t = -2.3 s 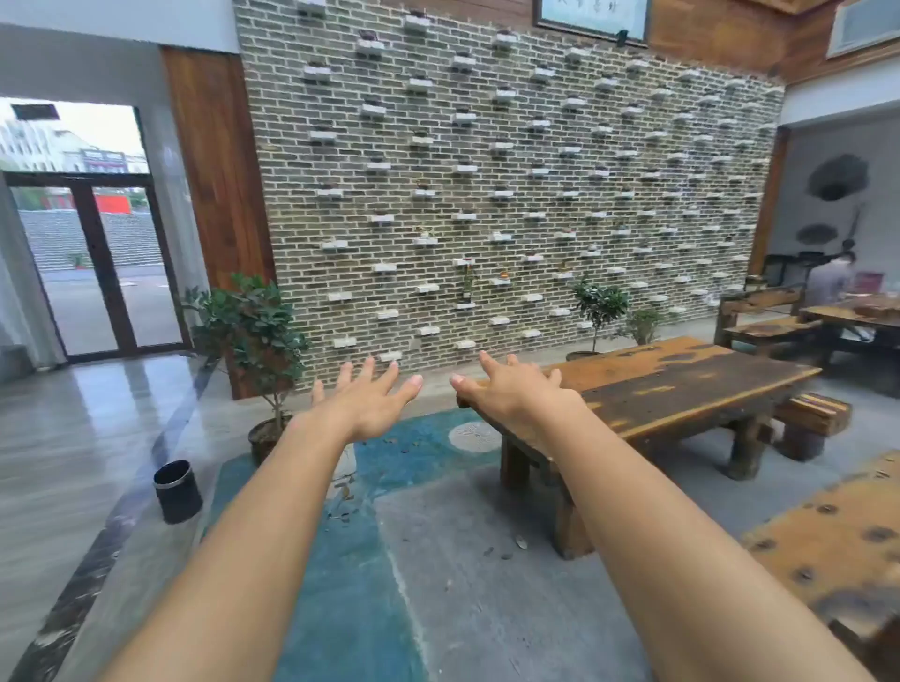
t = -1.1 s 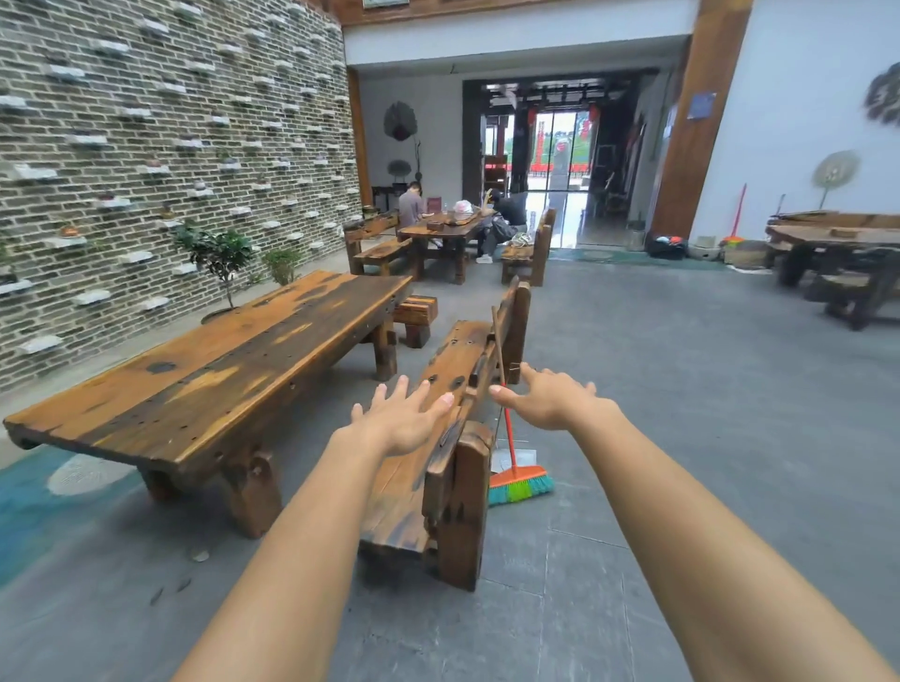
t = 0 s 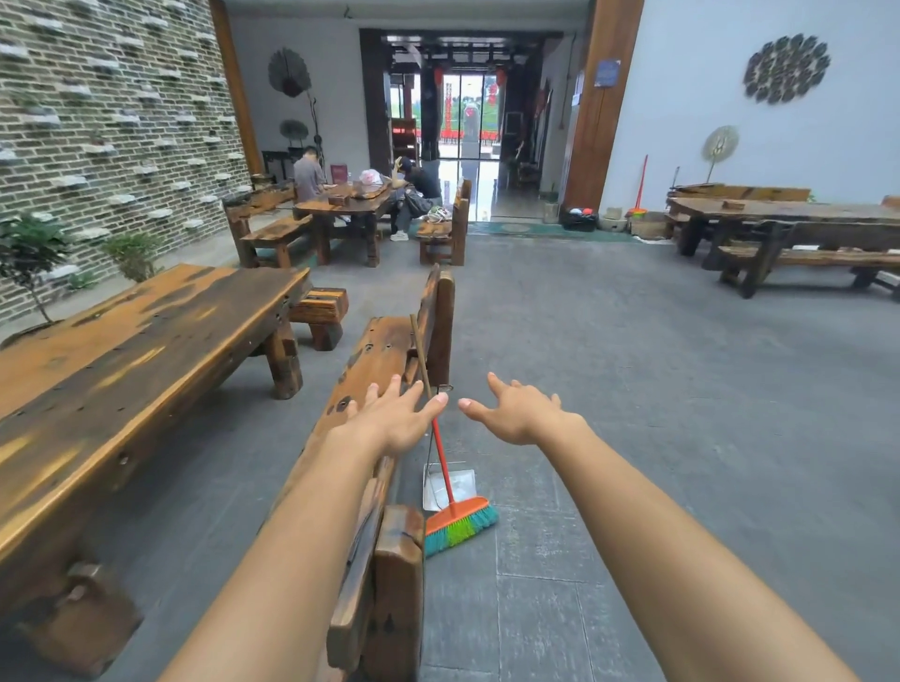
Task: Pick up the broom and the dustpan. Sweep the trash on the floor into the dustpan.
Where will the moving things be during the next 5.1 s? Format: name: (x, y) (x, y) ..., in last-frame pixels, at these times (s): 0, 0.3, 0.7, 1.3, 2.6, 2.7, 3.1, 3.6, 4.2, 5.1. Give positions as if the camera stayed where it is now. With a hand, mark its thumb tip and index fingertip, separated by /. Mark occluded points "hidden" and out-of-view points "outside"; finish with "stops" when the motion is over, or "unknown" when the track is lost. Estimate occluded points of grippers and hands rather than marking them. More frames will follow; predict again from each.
orange broom with wooden handle: (443, 464) (443, 464) (443, 464) (443, 464) (461, 489) (462, 503) (479, 550) (544, 537) (687, 459) outside
long-handled metal dustpan: (450, 487) (450, 487) (450, 487) (450, 487) (450, 487) (450, 487) (455, 488) (460, 493) (568, 439) (824, 606)
left hand: (446, 393)/(419, 378) (436, 365)/(415, 357) (451, 341)/(432, 339) (461, 314)/(442, 320) (422, 339)/(422, 342) (430, 355)/(428, 357) (448, 389)/(445, 393) (482, 375)/(473, 374) (603, 331)/(590, 325) outside
right hand: (459, 399)/(490, 373) (454, 361)/(482, 346) (469, 339)/(491, 329) (465, 310)/(477, 307) (443, 374)/(442, 377) (454, 383)/(453, 382) (478, 425)/(480, 430) (530, 423)/(534, 423) (651, 402)/(638, 408) (899, 517)/(886, 529)

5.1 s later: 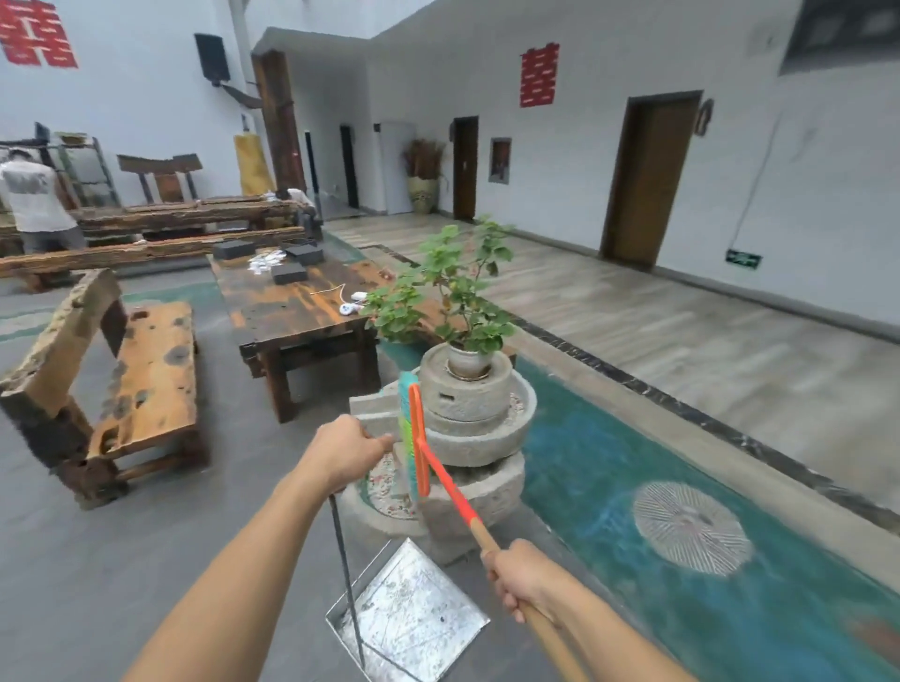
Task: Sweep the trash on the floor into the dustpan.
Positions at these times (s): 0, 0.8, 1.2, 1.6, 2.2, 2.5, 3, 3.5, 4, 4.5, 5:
orange broom with wooden handle: (450, 487) outside outside outside hidden hidden hidden hidden outside outside outside
long-handled metal dustpan: (408, 614) outside outside outside outside outside outside outside outside outside outside
left hand: (393, 432)/(362, 461) (856, 523)/(856, 527) outside outside unknown
right hand: (486, 558)/(494, 572) outside outside outside unknown

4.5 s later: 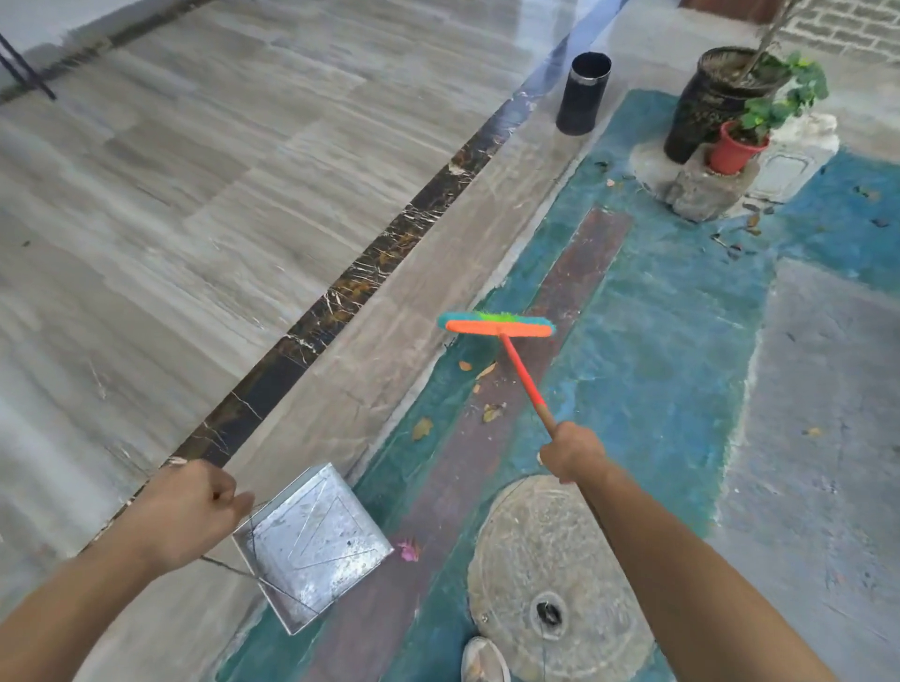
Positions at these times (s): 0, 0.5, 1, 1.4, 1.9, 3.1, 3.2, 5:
orange broom with wooden handle: (525, 375) (503, 453) (484, 483) (423, 478) (530, 553) (716, 487) (721, 478) outside
long-handled metal dustpan: (314, 546) (285, 529) (244, 517) (203, 529) (226, 563) (446, 546) (468, 535) (798, 394)
dry leaves and pink petal litter: (478, 398) (480, 422) (448, 487) (448, 487) (471, 514) (613, 468) (745, 429) (745, 429)
left hand: (244, 498)/(195, 514) (254, 492)/(220, 496) (204, 470)/(164, 475) (181, 477)/(136, 474) (200, 501)/(166, 506) (435, 479)/(418, 480) (457, 468)/(441, 468) (807, 336)/(821, 304)
right hand: (553, 448)/(553, 434) (556, 531)/(552, 519) (545, 599)/(548, 581) (474, 564)/(475, 547) (652, 658)/(626, 608) (831, 604)/(810, 562) (839, 605)/(812, 560) (879, 565)/(874, 564)

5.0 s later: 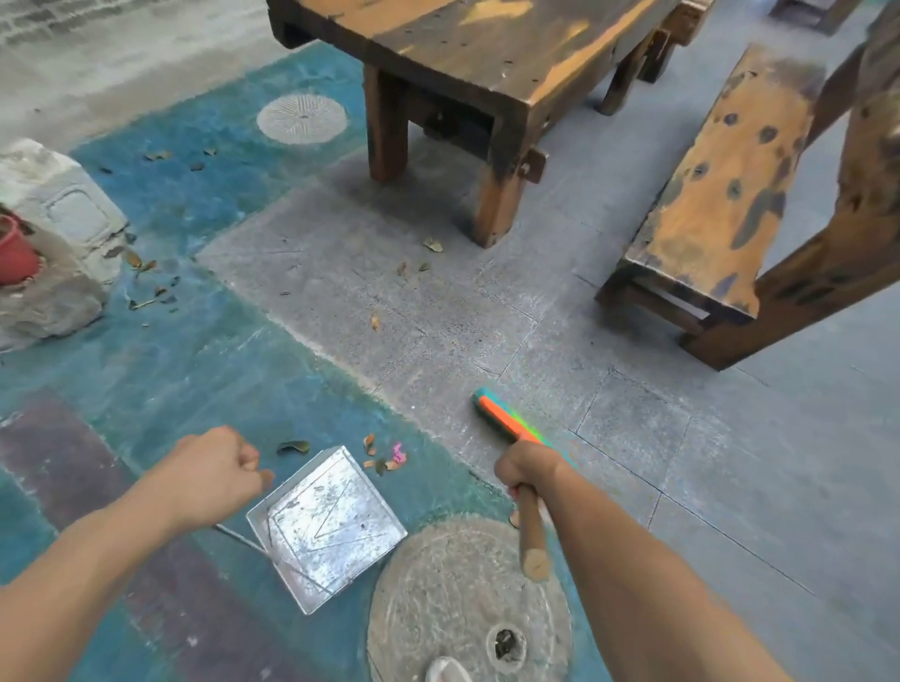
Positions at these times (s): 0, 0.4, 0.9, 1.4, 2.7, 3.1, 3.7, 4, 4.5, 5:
orange broom with wooden handle: (517, 435) (488, 457) (464, 496) (527, 480) (271, 452) (179, 423) (303, 487) (248, 482) (180, 606) (324, 479)
long-handled metal dustpan: (328, 527) (255, 501) (194, 492) (161, 490) outside outside outside outside outside outside
dry leaves and pink petal litter: (381, 454) (381, 454) (381, 454) (381, 454) (198, 464) (199, 480) (274, 480) (276, 504) (276, 504) (291, 494)
left hand: (258, 478)/(211, 479) (232, 434)/(192, 422) (183, 430)/(142, 421) (157, 422)/(126, 410) outside outside outside outside outside outside
right hand: (500, 479)/(499, 482) (515, 481)/(521, 509) (440, 542)/(434, 540) (576, 503)/(570, 511) (323, 469)/(305, 476) (222, 458)/(238, 448) (399, 488)/(347, 478) (349, 479)/(299, 466) (293, 561)/(240, 577) (416, 451)/(376, 447)

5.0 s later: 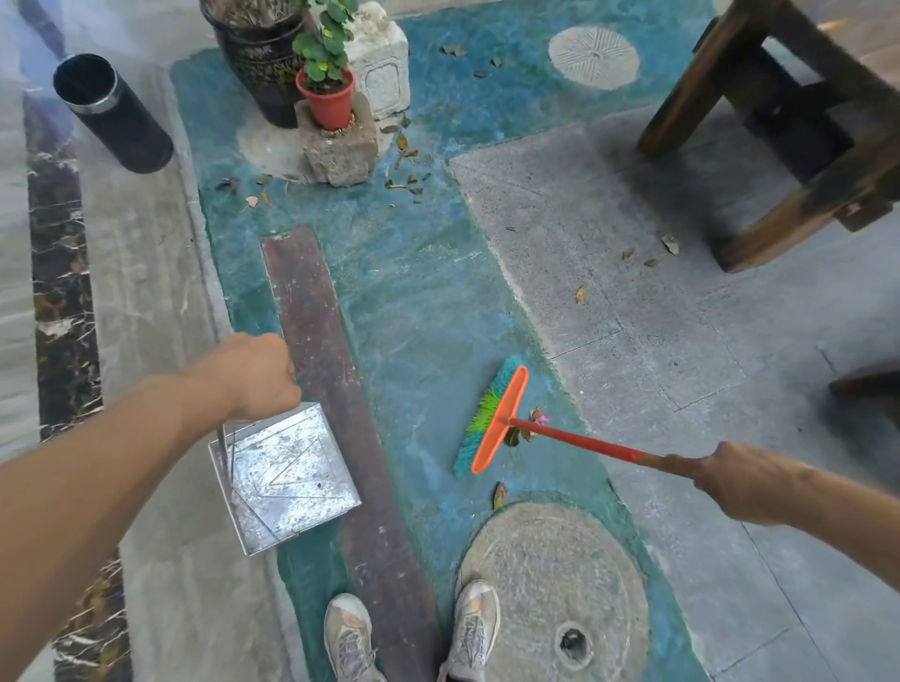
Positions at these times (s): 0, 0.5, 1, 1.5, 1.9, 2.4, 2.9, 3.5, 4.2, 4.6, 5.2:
orange broom with wooden handle: (578, 440) (699, 414) (561, 451) (594, 461) (582, 415) (562, 231) (583, 181) (654, 125) (686, 175) (752, 119) (703, 156)
long-handled metal dustpan: (285, 477) (438, 411) (487, 277) (531, 227) (578, 180) (559, 76) (510, 12) (527, 23) (643, 46) (648, 57) (636, 51)
dry leaves and pink petal litter: (523, 429) (526, 411) (526, 411) (526, 411) (526, 411) (512, 327) (501, 284) stops
left hand: (272, 389)/(250, 392) (437, 304)/(427, 308) (501, 213)/(498, 186) (573, 156)/(574, 126) (597, 122)/(602, 85) (581, 30)/outside outside outside (657, 11)/outside (661, 15)/outside (651, 14)/outside
right hand: (695, 471)/(649, 442) (764, 498)/(745, 493) (545, 529)/(550, 516) (548, 507)/(542, 512) (535, 390)/(526, 389) (534, 227)/(541, 215) (569, 230)/(570, 217) (635, 165)/(621, 174) (698, 204)/(687, 211) (770, 152)/(758, 164) (746, 188)/(729, 196)

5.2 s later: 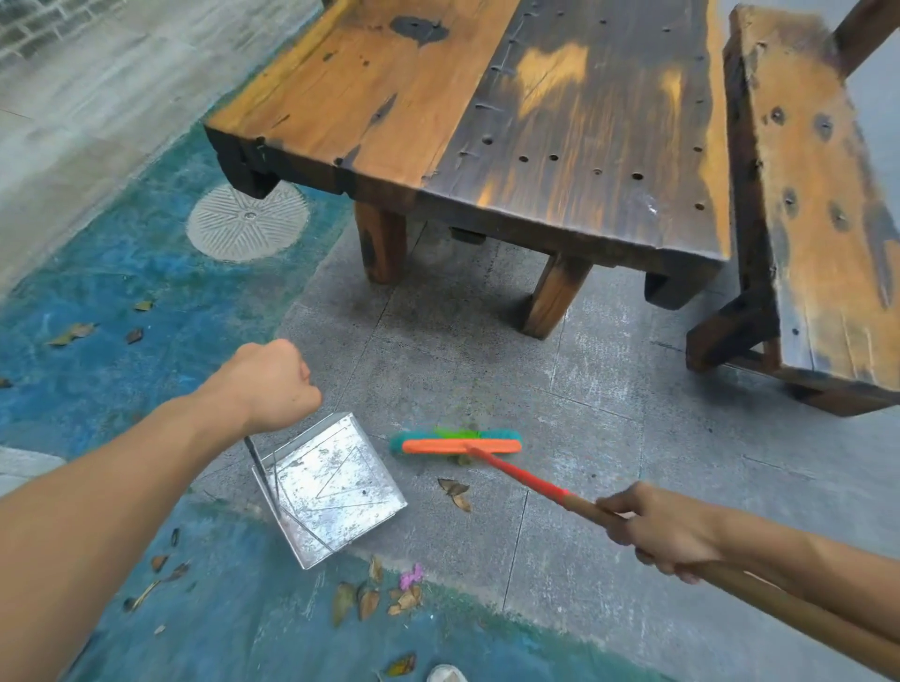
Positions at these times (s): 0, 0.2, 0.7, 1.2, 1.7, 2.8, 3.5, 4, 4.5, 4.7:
orange broom with wooden handle: (520, 475) (517, 454) (478, 485) outside outside outside outside (110, 624) (86, 620) outside
long-handled metal dustpan: (330, 488) (314, 493) (238, 590) outside outside outside outside outside outside outside
dry leaves and pink petal litter: (384, 596) (384, 596) (384, 596) (370, 678) outside stops
left hand: (300, 394)/(277, 393) (280, 404)/(256, 405) (183, 496)/(140, 502) outside outside outside outside outside outside outside
right hand: (624, 532)/(603, 533) (628, 511)/(605, 504) (523, 565)/(507, 518) outside outside outside (73, 635)/(77, 610) (213, 559)/(227, 563) (182, 600)/(154, 588) (222, 643)/(190, 653)

